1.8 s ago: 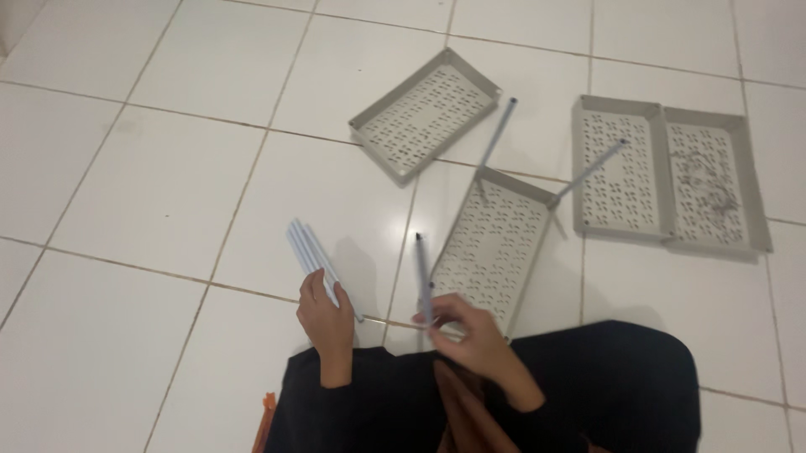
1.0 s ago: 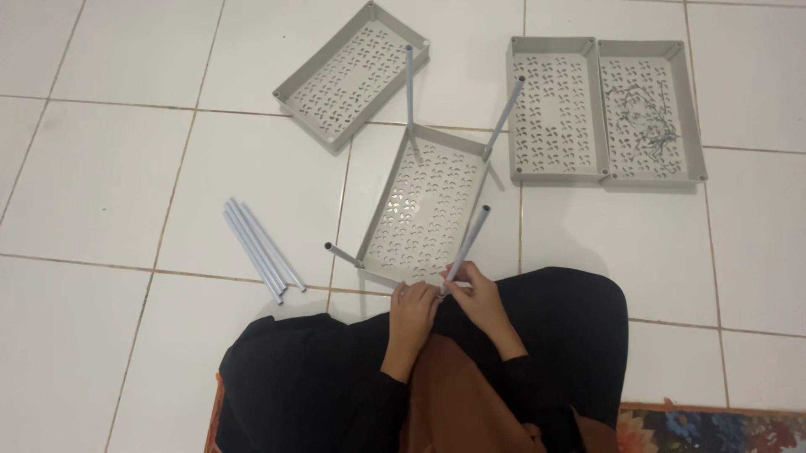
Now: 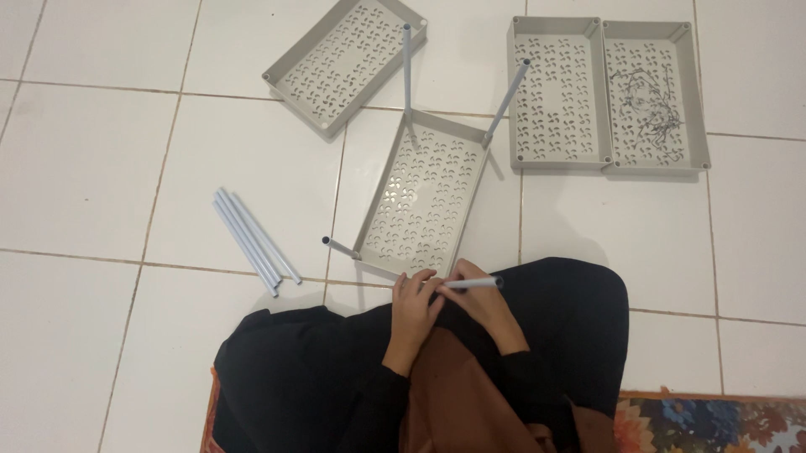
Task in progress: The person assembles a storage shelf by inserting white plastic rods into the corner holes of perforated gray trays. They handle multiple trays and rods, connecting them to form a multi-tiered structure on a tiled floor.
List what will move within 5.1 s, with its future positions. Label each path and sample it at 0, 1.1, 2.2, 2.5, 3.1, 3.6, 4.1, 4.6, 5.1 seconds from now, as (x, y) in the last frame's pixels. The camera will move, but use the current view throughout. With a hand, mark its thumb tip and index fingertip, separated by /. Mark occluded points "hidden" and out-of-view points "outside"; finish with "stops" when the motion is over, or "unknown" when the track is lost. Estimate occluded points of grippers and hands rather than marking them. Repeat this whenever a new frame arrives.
white plastic rod: (472, 283) (451, 294) (482, 279) (456, 283) (460, 292) (483, 254) (453, 331) (492, 270) (443, 292)
left hand: (442, 295)/(439, 281) (443, 298)/(445, 285) (432, 293)/(436, 287) (433, 292)/(434, 287) (440, 294)/(441, 290) (427, 294)/(429, 278) (461, 340)/(449, 320) (435, 294)/(424, 267) (432, 292)/(430, 286)
right hand: (439, 288)/(454, 285) (442, 296)/(451, 286) (459, 287)/(454, 283) (448, 292)/(453, 284) (454, 294)/(450, 283) (492, 275)/(529, 257) (466, 288)/(473, 268) (452, 286)/(446, 278) (440, 290)/(436, 281)

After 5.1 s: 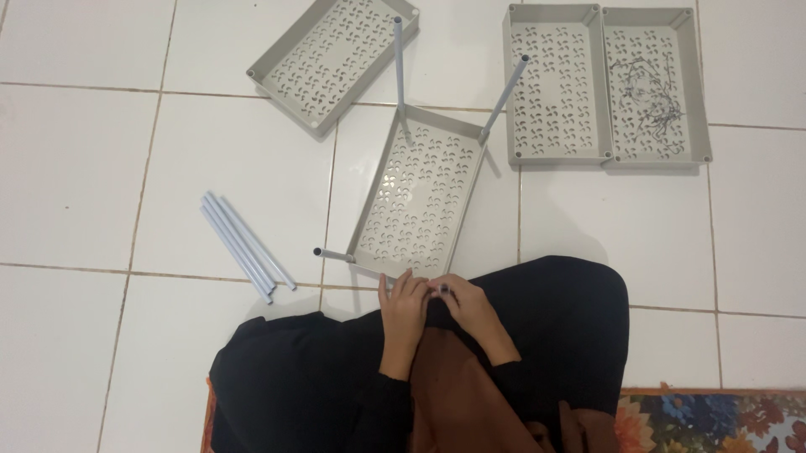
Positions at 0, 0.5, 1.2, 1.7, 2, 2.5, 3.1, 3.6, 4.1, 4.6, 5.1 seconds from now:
gray perforated tray with upright rods: (418, 196) (420, 199) (412, 202) (412, 205) (410, 204) (417, 192) (423, 201) (401, 194) (396, 202) (390, 201) (361, 219)
white plastic rod: (441, 291) (450, 300) (449, 292) (452, 293) (454, 290) (487, 262) (495, 275) (411, 281) (387, 296) (337, 287) (223, 221)
left hand: (430, 291)/(428, 284) (431, 292)/(427, 291) (425, 293)/(430, 288) (426, 295)/(431, 290) (428, 293)/(429, 283) (378, 251)/(383, 268) (388, 258)/(388, 285) (402, 283)/(359, 275) (410, 279)/(394, 305) (341, 257)/(349, 282) (405, 270)/(394, 248)
right hand: (438, 289)/(434, 280) (444, 299)/(435, 284) (436, 291)/(449, 285) (436, 292)/(452, 287) (445, 288)/(445, 281) (455, 255)/(471, 268) (469, 255)/(482, 274) (429, 285)/(417, 256) (482, 222)/(495, 193) (499, 153)/(512, 129) (441, 295)/(437, 284)

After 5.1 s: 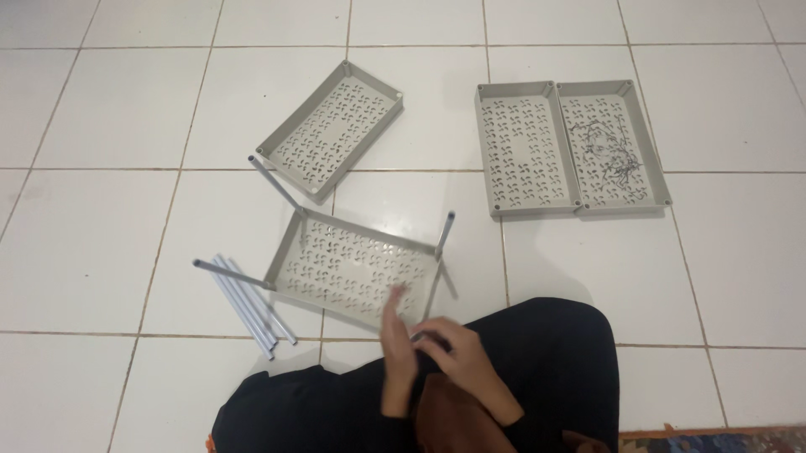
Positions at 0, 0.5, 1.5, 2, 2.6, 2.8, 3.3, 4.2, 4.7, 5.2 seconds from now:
gray perforated tray with upright rods: (354, 268) (352, 263) (417, 232) (421, 353) stops
white plastic rod: (233, 273) (231, 264) (369, 134) (382, 126) (382, 126) (382, 126) (382, 126) (382, 126) (382, 126) hidden
gray perforated tray: (330, 128) (330, 128) (330, 128) (330, 128) (322, 111) (323, 118) (292, 215) (461, 215) (462, 193) (427, 214)
left hand: (396, 312)/(386, 294) (413, 329)/(410, 350) (390, 286)/(393, 309) (381, 284)/(352, 252) (305, 196)/(301, 176) (311, 209)/(307, 188) (293, 297)/(250, 302) (394, 299)/(375, 268) (382, 297)/(402, 298) (363, 319)/(388, 280)
right hand: (430, 333)/(426, 323) (424, 237)/(433, 257) (485, 275)/(483, 301) (429, 313)/(447, 313) (317, 198)/(317, 181) (317, 209)/(316, 193) (326, 295)/(321, 286) (497, 326)/(495, 316) (502, 305)/(508, 295) (480, 310)/(475, 304)

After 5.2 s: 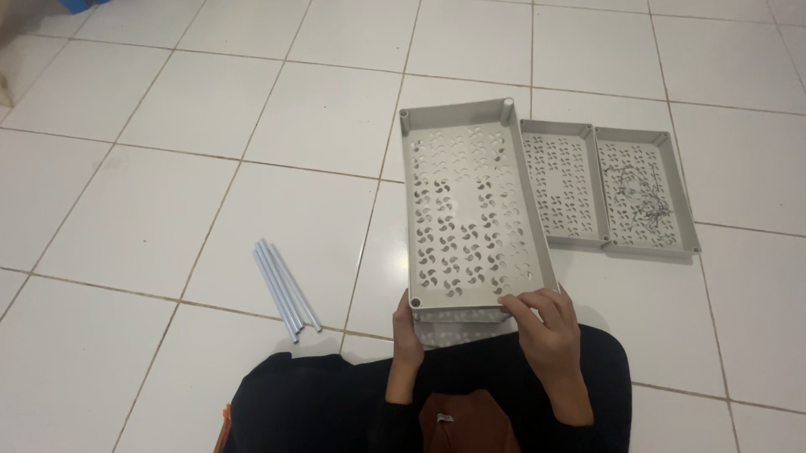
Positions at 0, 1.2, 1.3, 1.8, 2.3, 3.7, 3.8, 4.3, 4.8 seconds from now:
left hand: (398, 307)/(422, 277) (396, 305)/(428, 309) (398, 304)/(432, 304) (402, 307)/(432, 301) (412, 302)/(429, 313) (481, 292)/(481, 283) (479, 293)/(479, 284) (480, 301)/(470, 287) (481, 299)/(477, 287)
right hand: (510, 306)/(506, 298) (513, 296)/(512, 286) (514, 297)/(509, 289) (510, 299)/(507, 290) (520, 299)/(508, 288) (516, 322)/(514, 315) (515, 320)/(514, 309) (512, 317)/(513, 305) (513, 320)/(512, 314)

